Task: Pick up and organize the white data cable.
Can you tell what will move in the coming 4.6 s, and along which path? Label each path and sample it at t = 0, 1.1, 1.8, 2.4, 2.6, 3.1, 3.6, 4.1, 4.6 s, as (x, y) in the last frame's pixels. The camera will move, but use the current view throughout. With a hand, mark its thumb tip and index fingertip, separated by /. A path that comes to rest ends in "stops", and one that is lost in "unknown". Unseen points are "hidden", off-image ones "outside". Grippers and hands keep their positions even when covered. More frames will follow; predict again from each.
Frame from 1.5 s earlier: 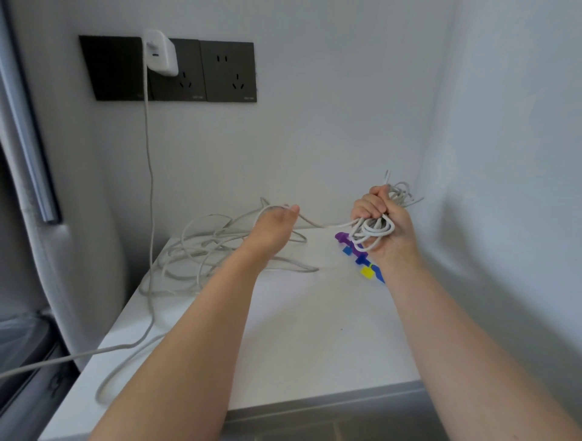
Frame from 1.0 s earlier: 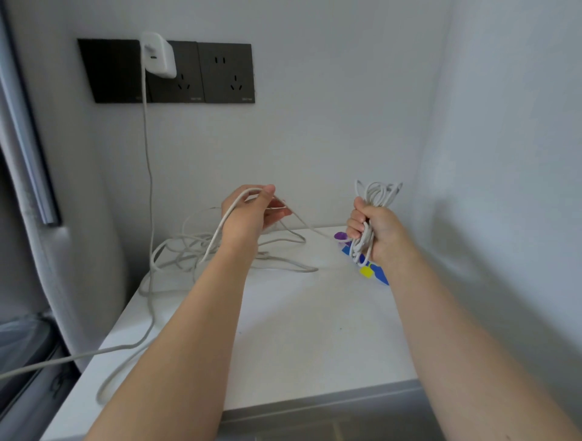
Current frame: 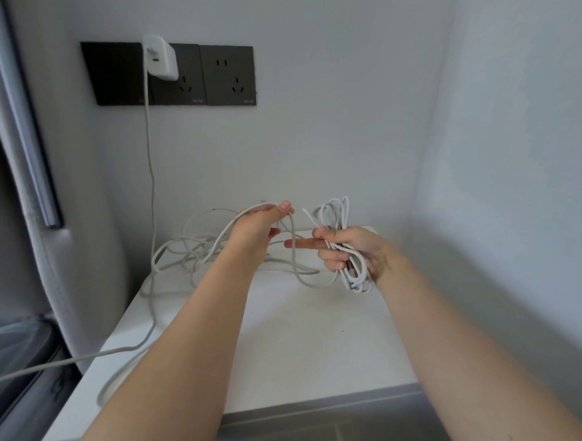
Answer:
white data cable: (342, 244) (331, 250) (339, 248) (343, 246) (347, 245) (355, 242) (365, 238) (352, 238) (347, 237)
left hand: (289, 203)/(291, 210) (289, 202)/(295, 206) (294, 204)/(298, 213) (290, 201)/(305, 216) (266, 185)/(307, 199) (291, 202)/(298, 195) (282, 224)/(286, 225) (290, 224)/(295, 236) (296, 228)/(304, 240)
right hand: (313, 233)/(321, 239) (310, 232)/(307, 240) (303, 237)/(328, 247) (313, 236)/(336, 240) (321, 228)/(340, 234) (333, 221)/(349, 231) (351, 210)/(365, 224) (337, 204)/(342, 222) (326, 205)/(342, 222)

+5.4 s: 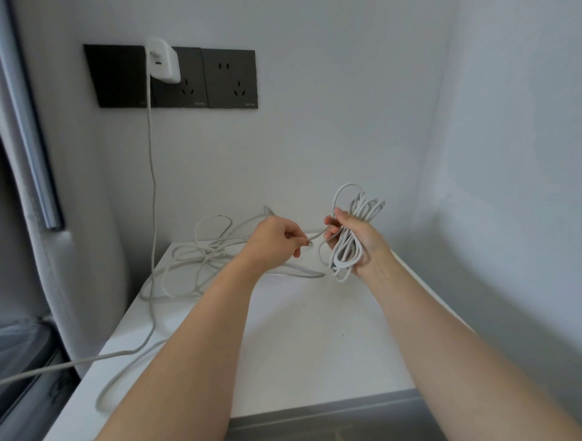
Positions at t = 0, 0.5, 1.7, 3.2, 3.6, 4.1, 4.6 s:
white data cable: (349, 237) (350, 238) (353, 239) (362, 237) (356, 243) (362, 234) (361, 237)
left hand: (301, 236)/(307, 244) (316, 249)/(318, 256) (350, 272)/(319, 264) (282, 228)/(277, 219) (254, 188)/(263, 179) (276, 205)/(281, 207) (278, 209)/(286, 197)
right hand: (330, 211)/(334, 214) (335, 210)/(337, 220) (346, 210)/(349, 227) (344, 209)/(366, 224) (336, 226)/(354, 230) (347, 202)/(362, 222) (340, 208)/(356, 221)

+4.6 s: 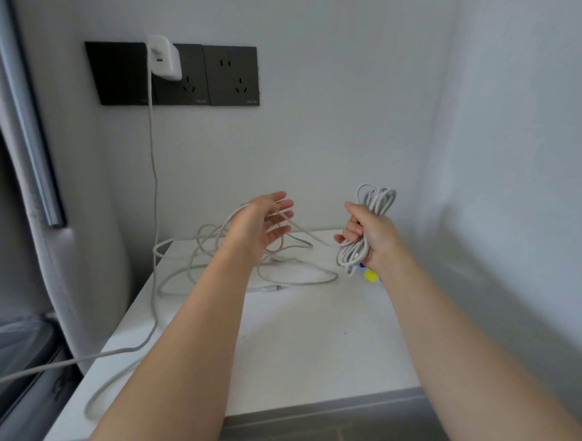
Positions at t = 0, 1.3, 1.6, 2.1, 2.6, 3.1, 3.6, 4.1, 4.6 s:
white data cable: (364, 235) (347, 255) (344, 256) (340, 255) (342, 255) (343, 256) (362, 237) (368, 234) (366, 234)
left hand: (280, 207)/(288, 195) (300, 216)/(300, 219) (304, 213)/(308, 218) (294, 207)/(303, 215) (299, 212)/(306, 217) (296, 201)/(302, 216) (243, 187)/(276, 186) (295, 206)/(299, 200) (290, 212)/(298, 220)
right hand: (343, 206)/(359, 219) (313, 243)/(298, 247) (309, 246)/(310, 251) (309, 238)/(318, 250) (310, 237)/(319, 245) (310, 246)/(329, 247) (342, 212)/(357, 221) (350, 206)/(368, 219) (351, 198)/(362, 217)

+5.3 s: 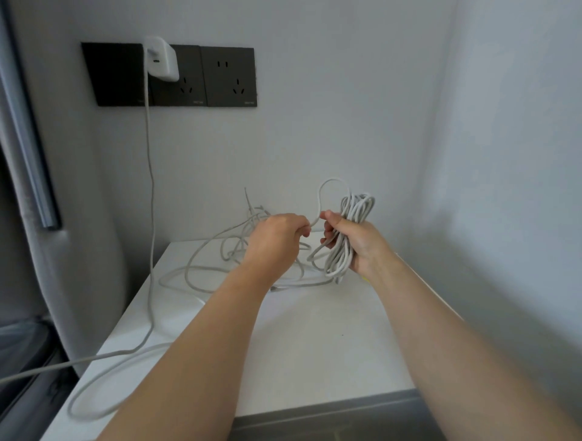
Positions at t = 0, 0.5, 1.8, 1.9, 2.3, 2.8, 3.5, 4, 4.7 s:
white data cable: (344, 238) (345, 235) (359, 235) (360, 234) (361, 232) (364, 235) (364, 237) (348, 246) (338, 253)
left hand: (298, 222)/(304, 230) (312, 225)/(311, 231) (302, 242)/(305, 239) (300, 245)/(301, 241) (307, 240)/(298, 239) (262, 199)/(270, 182) (249, 193)/(259, 196) (276, 210)/(273, 207) (286, 214)/(285, 210)
right hand: (323, 214)/(319, 218) (325, 215)/(329, 219) (349, 200)/(363, 216) (351, 198)/(362, 215) (351, 195)/(366, 216) (345, 204)/(359, 217) (341, 208)/(358, 221) (318, 228)/(339, 237) (310, 236)/(320, 244)

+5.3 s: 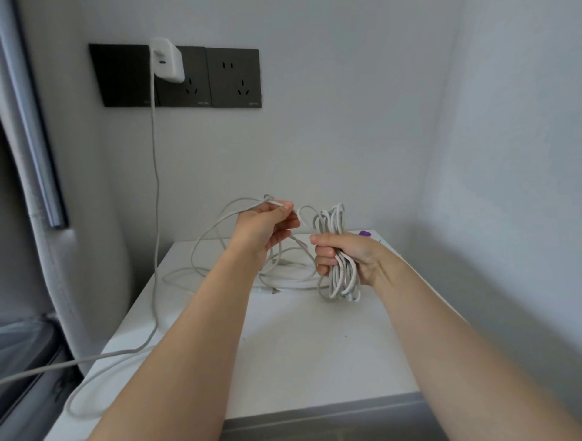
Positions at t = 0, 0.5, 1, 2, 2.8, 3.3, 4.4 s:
white data cable: (338, 255) (342, 255) (365, 242) (369, 238) (353, 239) (350, 237) (357, 233)
left hand: (291, 205)/(292, 206) (272, 189)/(301, 208) (221, 201)/(232, 198) (265, 197)/(269, 211) (309, 225)/(311, 243) (312, 234)/(305, 253) (347, 246)/(338, 253)
right hand: (307, 240)/(324, 242) (313, 234)/(327, 240) (345, 210)/(362, 223) (352, 209)/(368, 222) (338, 206)/(344, 221) (336, 210)/(339, 219) (340, 209)/(350, 220)

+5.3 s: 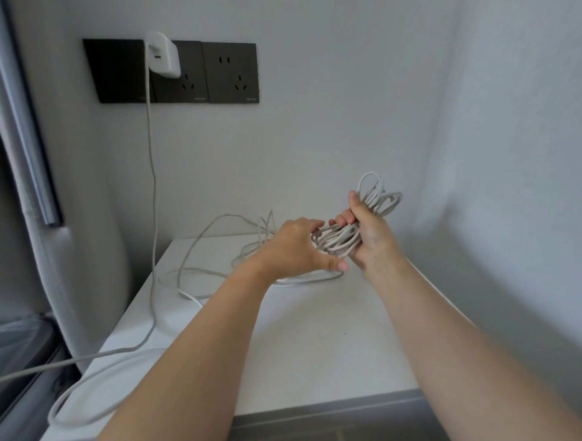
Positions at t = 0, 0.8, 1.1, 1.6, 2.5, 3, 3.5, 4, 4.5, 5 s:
white data cable: (353, 229) (346, 226) (343, 223) (339, 225) (342, 224) (346, 226) (349, 231) (354, 236) (346, 229) (347, 237)
left hand: (351, 266)/(333, 230) (342, 261)/(319, 241) (344, 259)/(324, 242) (323, 259)/(317, 249) (322, 259)/(322, 257) (320, 258)/(315, 256) (323, 262)/(325, 265) (331, 265)/(328, 265) (324, 257)/(319, 258) (322, 260)/(320, 261)
right hand: (346, 191)/(353, 213) (328, 202)/(340, 217) (320, 203)/(331, 218) (320, 204)/(313, 216) (323, 204)/(316, 204) (335, 202)/(339, 189) (345, 193)/(346, 183) (363, 188)/(366, 209) (354, 187)/(346, 188) (349, 186)/(351, 199)

